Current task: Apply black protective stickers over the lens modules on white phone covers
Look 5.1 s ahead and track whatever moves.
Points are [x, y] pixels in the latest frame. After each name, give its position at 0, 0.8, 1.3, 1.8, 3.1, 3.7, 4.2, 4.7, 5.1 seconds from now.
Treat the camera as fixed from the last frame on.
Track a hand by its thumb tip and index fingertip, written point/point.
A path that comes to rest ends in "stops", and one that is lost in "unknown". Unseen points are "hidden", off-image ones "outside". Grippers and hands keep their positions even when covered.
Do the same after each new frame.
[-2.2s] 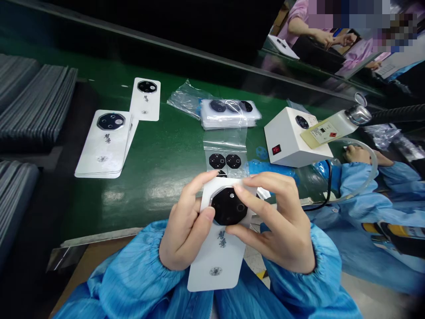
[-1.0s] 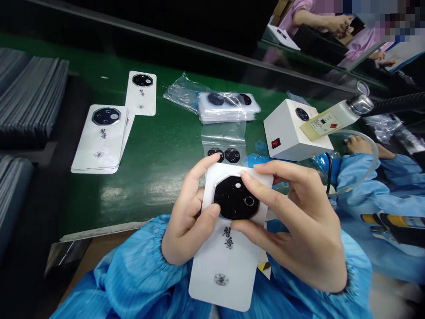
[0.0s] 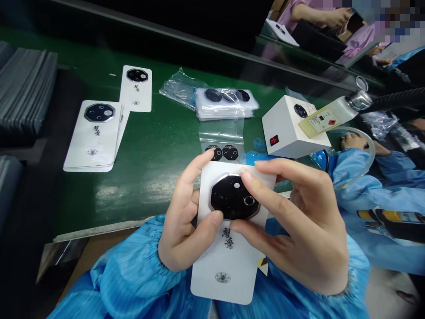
white phone cover: [229, 233] [223, 233] hidden [236, 241] hidden [238, 257] [237, 247] [236, 224] [236, 224]
white wiping cloth: hidden hidden hidden hidden [238, 246] [238, 245] [295, 233] [280, 211] [279, 208]
left hand: [227, 208]/[210, 151] [220, 209]/[194, 139] [222, 221]/[184, 133] [225, 206]/[202, 139] unknown
right hand: [240, 214]/[243, 179] [259, 172]/[257, 165] [262, 178]/[258, 177] [309, 208]/[322, 213] [255, 257]/[238, 254] [251, 259]/[236, 256] [258, 221]/[261, 214] [257, 199]/[270, 216] [258, 194]/[269, 211]

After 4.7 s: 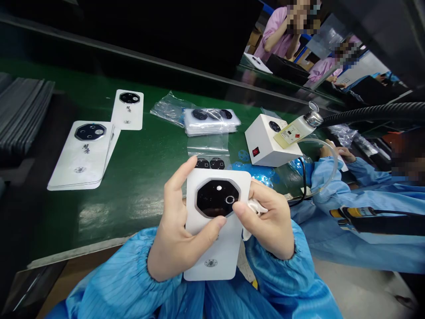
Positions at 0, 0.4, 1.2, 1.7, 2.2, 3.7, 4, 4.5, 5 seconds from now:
white phone cover: [215, 224] [214, 224] [248, 28] [288, 85] stops
white phone cover: [82, 154] [82, 154] [82, 154] [65, 155] [81, 151] [230, 259] [232, 298] [231, 252] [218, 223]
white wiping cloth: [254, 211] [254, 208] [250, 105] [233, 175] [227, 174] hidden hidden [227, 171] [227, 171]
blue protective lens film: [90, 132] [90, 132] [90, 132] [75, 129] [94, 131] [238, 213] [243, 237] [240, 212] [227, 197]
right hand: [233, 201]/[245, 216] [235, 197]/[245, 212] [237, 91]/[234, 94] [224, 163]/[224, 163] [221, 174]/[218, 167] [245, 188]/[242, 192] [250, 206]/[245, 211] [246, 195]/[243, 200] [230, 179]/[230, 180]

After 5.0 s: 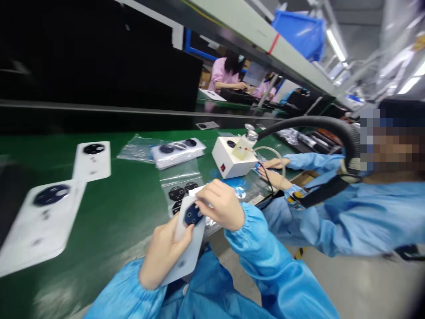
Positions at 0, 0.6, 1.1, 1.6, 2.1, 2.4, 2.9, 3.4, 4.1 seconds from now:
white phone cover: [185, 237] [195, 237] [199, 239] [201, 236] [200, 234] [202, 239] [205, 225] [246, 242] [302, 237]
blue protective lens film: [193, 214] [202, 214] [205, 218] [207, 218] [206, 216] [206, 210] [207, 216] [229, 187] hidden
left hand: [194, 223]/[194, 219] [197, 224]/[198, 222] [202, 228]/[204, 225] [203, 228]/[205, 222] [203, 226]/[207, 217] [204, 220]/[201, 209] [202, 211]/[189, 185] [247, 218]/[236, 196] [302, 209]/[300, 206]
right hand: [197, 199]/[198, 200] [212, 203]/[209, 201] [215, 204]/[215, 211] [217, 205]/[218, 209] [216, 204]/[216, 210] [214, 206]/[214, 212] [216, 225]/[216, 228] [225, 184]/[226, 179] [226, 187]/[226, 183]

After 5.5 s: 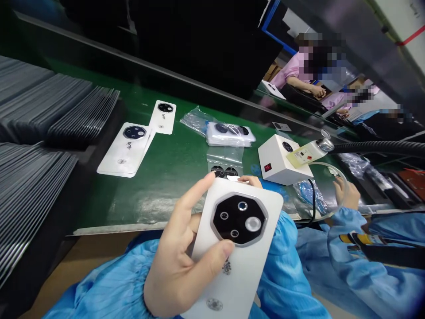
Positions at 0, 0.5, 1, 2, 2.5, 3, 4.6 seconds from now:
white phone cover: [229, 257] [231, 246] [208, 221] [240, 229] [239, 230] hidden [241, 230]
white wiping cloth: [234, 179] [234, 179] [234, 182] [258, 241] [250, 243] [252, 235] hidden
left hand: [227, 235]/[208, 178] [229, 225]/[206, 177] [212, 201]/[179, 157] [241, 219]/[225, 176] [238, 219]/[223, 175] unknown

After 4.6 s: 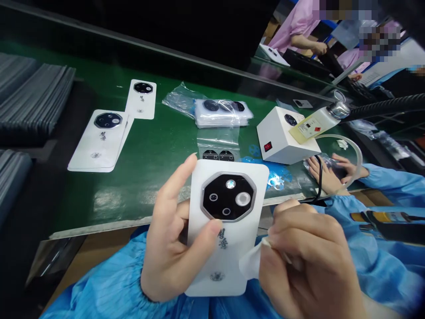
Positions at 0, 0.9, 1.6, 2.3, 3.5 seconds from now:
white phone cover: [223, 230] [222, 230] [229, 209] [234, 192] [226, 228]

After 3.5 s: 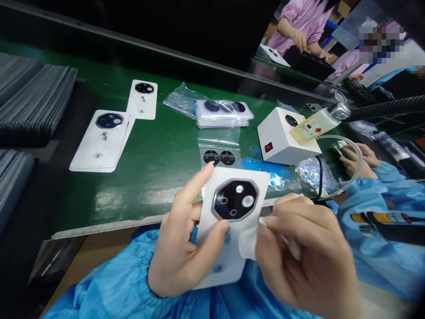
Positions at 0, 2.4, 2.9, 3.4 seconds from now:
white phone cover: [228, 229] [243, 187] [233, 243] [234, 240]
white wiping cloth: [255, 237] [250, 225] [264, 252] [258, 249]
left hand: [225, 222]/[211, 164] [225, 219]/[228, 194] [230, 236]/[208, 171] [229, 235]/[207, 173]
right hand: [263, 218]/[263, 224] [236, 205]/[229, 215] [263, 239]/[275, 245] [265, 228]/[270, 235]

